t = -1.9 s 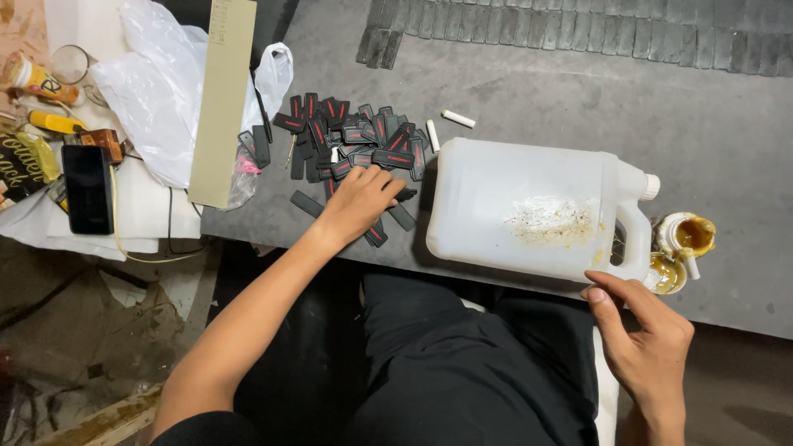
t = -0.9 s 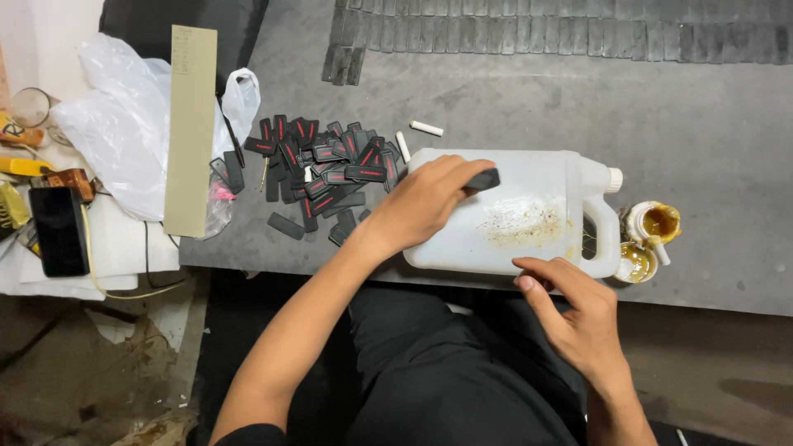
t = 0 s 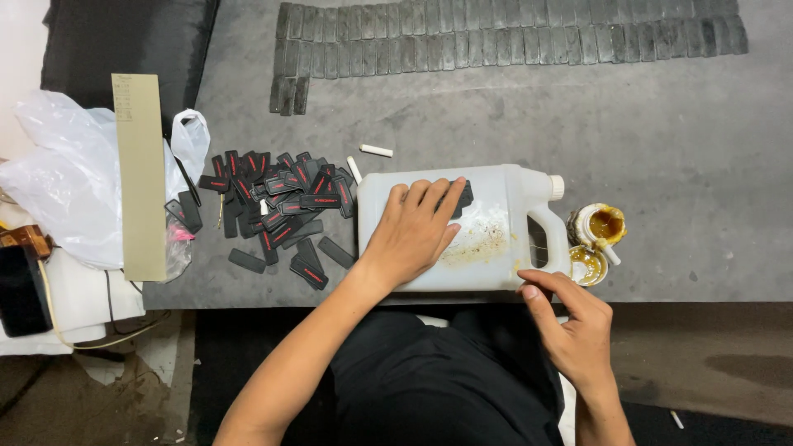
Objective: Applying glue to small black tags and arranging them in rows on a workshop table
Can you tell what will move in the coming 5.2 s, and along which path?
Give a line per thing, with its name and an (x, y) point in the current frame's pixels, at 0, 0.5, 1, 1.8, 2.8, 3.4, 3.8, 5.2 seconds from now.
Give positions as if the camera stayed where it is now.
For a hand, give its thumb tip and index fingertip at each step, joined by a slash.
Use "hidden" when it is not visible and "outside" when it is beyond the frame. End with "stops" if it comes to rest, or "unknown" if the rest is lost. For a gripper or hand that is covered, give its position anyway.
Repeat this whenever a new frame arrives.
small stack of black tags: (461, 198) (447, 195) (449, 195) (440, 194) stops
white glue applicator stick: (610, 253) (610, 253) (610, 253) (621, 244) (631, 232) (639, 237) (694, 245) (436, 255)
left hand: (456, 223)/(459, 177) (446, 217)/(445, 180) (449, 206)/(445, 193) (444, 217)/(446, 214) (464, 247)/(463, 232) (465, 260)/(458, 238) (440, 255)/(437, 241) (405, 231)/(417, 224)
right hand: (529, 288)/(522, 275) (572, 282)/(566, 270) (615, 268)/(626, 251) (632, 257)/(630, 243) (636, 238)/(637, 228) (657, 242)/(648, 235) (704, 251)/(705, 244) (444, 254)/(443, 247)

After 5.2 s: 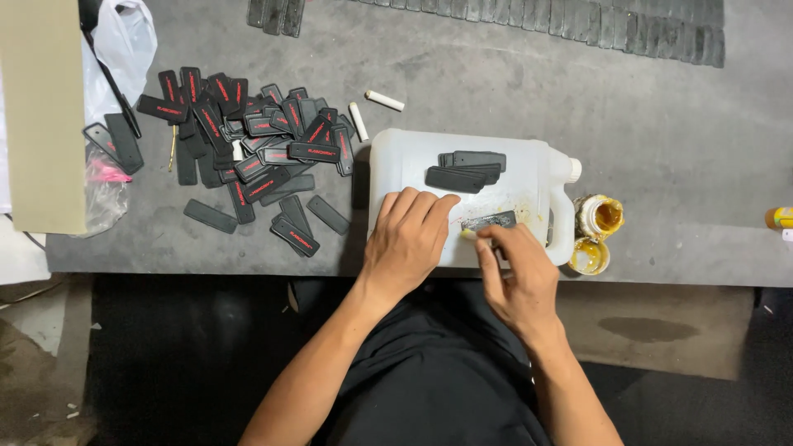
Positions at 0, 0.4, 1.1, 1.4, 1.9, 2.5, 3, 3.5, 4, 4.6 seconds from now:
white glue applicator stick: (478, 237) (512, 232) (509, 220) (518, 218) (531, 227) (533, 237) (531, 232) (497, 233) (522, 217) (497, 238)
right hand: (483, 236)/(482, 229) (508, 236)/(507, 231) (511, 221)/(508, 213) (527, 219)/(525, 212) (533, 231)/(530, 225) (528, 238)/(526, 233) (525, 236)/(522, 231) (495, 237)/(493, 231) (527, 217)/(526, 212) (494, 242)/(491, 236)

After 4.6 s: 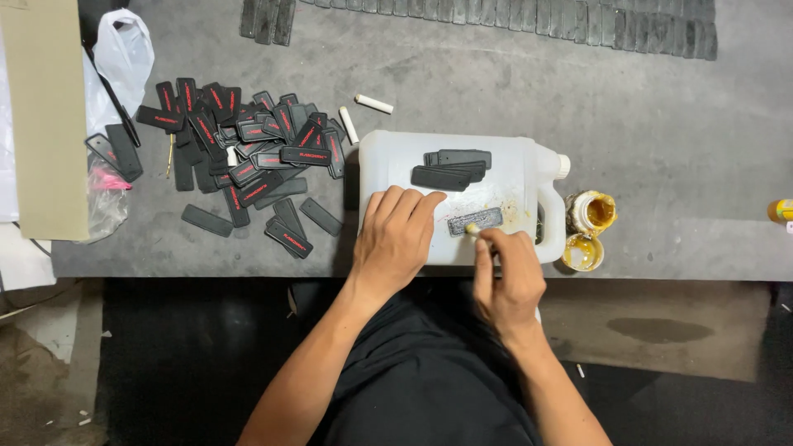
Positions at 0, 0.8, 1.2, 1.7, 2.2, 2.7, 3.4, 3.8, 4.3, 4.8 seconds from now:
black rectangular tag: (475, 222) (475, 222) (475, 222) (481, 220) (478, 218) (487, 214) (439, 152) (331, 43) (303, 32) (300, 31)
white glue applicator stick: (478, 233) (475, 243) (607, 252) (606, 234) stops
left hand: (428, 206)/(442, 197) (430, 208)/(443, 197) (465, 238)/(461, 211) (471, 235)/(474, 220) (466, 233)/(473, 218) (468, 241)/(461, 225) (400, 214)/(387, 180) (403, 211)/(404, 190) stops
right hand: (479, 238)/(476, 233) (479, 246)/(475, 242) (597, 259)/(612, 258) (603, 242)/(609, 237) (655, 257)/(659, 250) (519, 237)/(498, 228) (449, 158)/(440, 163) (347, 49)/(340, 49) (314, 33)/(312, 35) (310, 31)/(309, 33)

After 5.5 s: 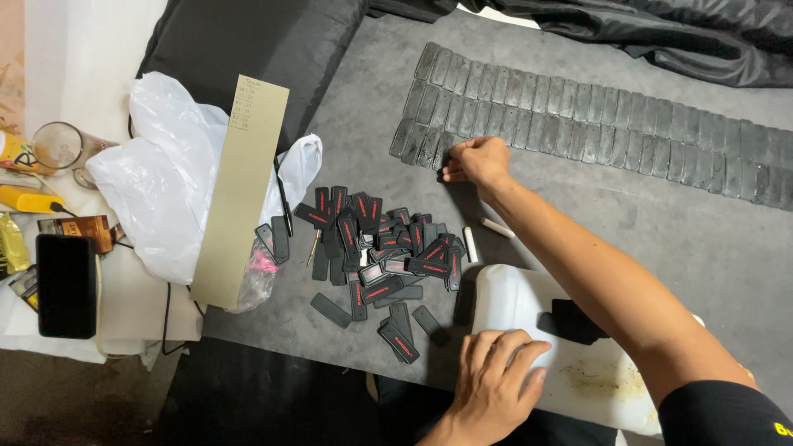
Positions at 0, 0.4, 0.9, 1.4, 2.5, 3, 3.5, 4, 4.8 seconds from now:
black rectangular tag: hidden hidden hidden hidden hidden (584, 329) (623, 378) stops
white glue applicator stick: (740, 410) (740, 410) (740, 410) (740, 410) (740, 410) (740, 410) (740, 410) (761, 409) (764, 399)
left hand: (543, 367)/(547, 347) (543, 368)/(546, 348) (543, 371)/(546, 350) (544, 373)/(546, 351) (551, 373)/(551, 351) (560, 337)/(567, 314) (601, 389)/(599, 357) (597, 387)/(595, 357) (600, 383)/(592, 356)
right hand: (455, 153)/(453, 152) (454, 149)/(451, 152) (463, 147)/(456, 154) (462, 157)/(452, 152) (520, 190)/(504, 188) outside (734, 414)/(751, 403) (761, 418)/(760, 406) (765, 399)/(774, 394)

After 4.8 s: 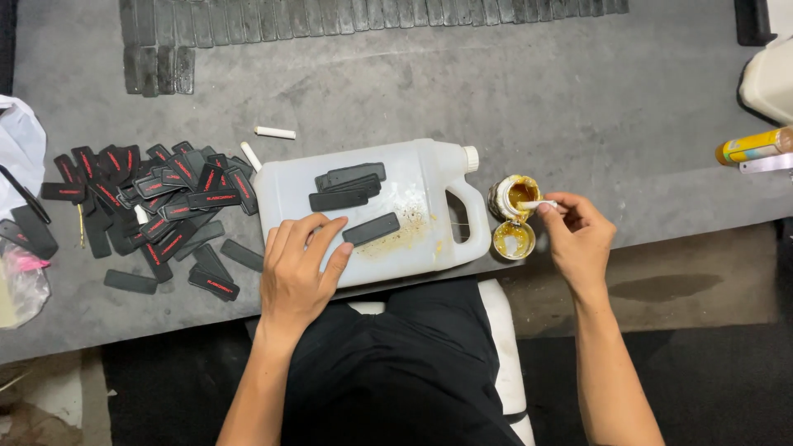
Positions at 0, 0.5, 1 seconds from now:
right hand: (544, 205)/(550, 197) (560, 193)/(556, 211) (557, 196)/(551, 225)

